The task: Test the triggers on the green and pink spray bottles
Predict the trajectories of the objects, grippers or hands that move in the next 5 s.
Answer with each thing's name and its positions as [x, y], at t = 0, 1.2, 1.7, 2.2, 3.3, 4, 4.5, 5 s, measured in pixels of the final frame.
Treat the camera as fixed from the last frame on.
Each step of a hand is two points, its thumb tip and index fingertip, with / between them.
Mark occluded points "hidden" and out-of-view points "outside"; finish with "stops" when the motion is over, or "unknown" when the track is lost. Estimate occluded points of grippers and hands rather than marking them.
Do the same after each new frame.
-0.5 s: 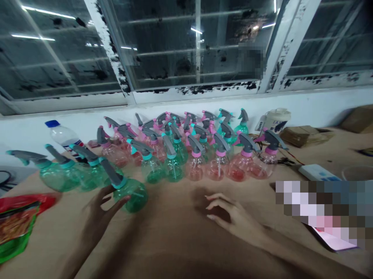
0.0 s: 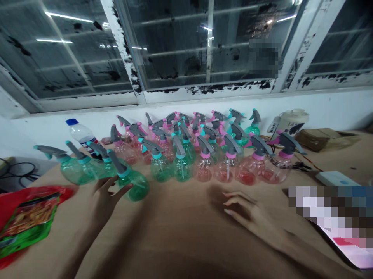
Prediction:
green spray bottle with grey trigger head: [132, 181] [137, 163] stops
green spray bottle with grey trigger head: [160, 165] [160, 163] [176, 183] [200, 212] [225, 218] [239, 203] stops
left hand: [128, 181]/[121, 180] [165, 162]/[151, 157] unknown
right hand: [229, 211]/[226, 208] [251, 214]/[245, 211] [253, 208]/[247, 206] [233, 218]/[229, 193] [233, 211]/[215, 191] [237, 192]/[236, 187] [230, 188]/[230, 182] [229, 185]/[226, 177]

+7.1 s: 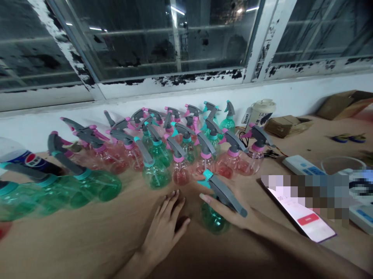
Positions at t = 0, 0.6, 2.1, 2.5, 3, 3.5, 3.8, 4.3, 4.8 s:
green spray bottle with grey trigger head: [216, 210] [215, 210] [215, 203] [213, 197] [216, 201] [197, 226] [170, 243] [128, 217] [122, 185]
left hand: [187, 220]/[185, 200] [187, 219]/[185, 199] [188, 219]/[185, 200] [188, 219]/[185, 200] [188, 219]/[186, 200] [200, 250]/[188, 211] [182, 259]/[168, 225] [131, 228]/[121, 206] [127, 190]/[116, 176]
right hand: [205, 197]/[201, 188] [200, 200]/[197, 181] [198, 184]/[203, 180] [204, 177]/[208, 177] [208, 177]/[210, 176] [186, 217]/[184, 202] [147, 254]/[144, 220] [145, 228]/[146, 184] [147, 185]/[160, 161]

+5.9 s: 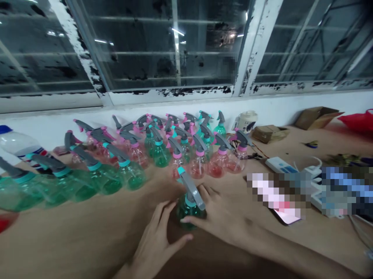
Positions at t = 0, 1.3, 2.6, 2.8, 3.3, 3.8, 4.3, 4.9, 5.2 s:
green spray bottle with grey trigger head: [191, 207] [219, 200] [206, 190] [206, 190] [207, 195] [206, 195] [209, 190] stops
left hand: [186, 233]/[178, 203] [185, 220]/[187, 207] [183, 217]/[181, 200] stops
right hand: [183, 220]/[194, 199] [216, 183]/[217, 182] [198, 177]/[196, 169] [198, 175]/[196, 173] [198, 182]/[197, 178] [197, 180]/[198, 182] [202, 173]/[203, 179] [200, 174]/[202, 178] [200, 175]/[200, 178]

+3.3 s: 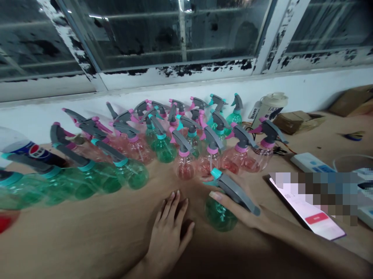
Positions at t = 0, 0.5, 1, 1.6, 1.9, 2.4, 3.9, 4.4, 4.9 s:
right hand: [212, 194]/[210, 186] [210, 189]/[210, 191] [217, 182]/[218, 187] [215, 184]/[217, 187] [215, 186]/[214, 187] [213, 190]/[214, 192] [212, 185]/[210, 185] [211, 185]/[209, 184] [212, 185]/[212, 190]

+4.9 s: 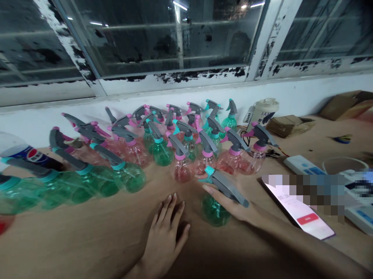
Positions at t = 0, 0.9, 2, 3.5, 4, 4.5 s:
green spray bottle with grey trigger head: [217, 205] [216, 206] [166, 217] [154, 169] stops
pink spray bottle with grey trigger head: [182, 167] [182, 167] [182, 167] [186, 183] [197, 214] [199, 226]
left hand: [185, 225]/[184, 204] [185, 224]/[184, 204] [173, 231]/[162, 208] [156, 178]/[142, 162] [176, 229]/[164, 196] [198, 247]/[190, 207]
right hand: [206, 187]/[206, 192] [206, 197]/[209, 195] [148, 220]/[153, 187] [183, 185]/[191, 172] [201, 221]/[203, 203] [199, 231]/[198, 195]

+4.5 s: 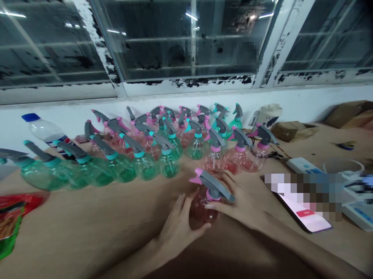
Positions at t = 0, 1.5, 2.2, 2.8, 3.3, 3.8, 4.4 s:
pink spray bottle with grey trigger head: [207, 205] [212, 191] [211, 196] stops
left hand: [205, 225]/[199, 191] [196, 210]/[192, 183] stops
right hand: [208, 207]/[208, 179] [201, 182]/[205, 184] [203, 187]/[198, 174] [200, 191]/[203, 183] [202, 188]/[199, 178] unknown

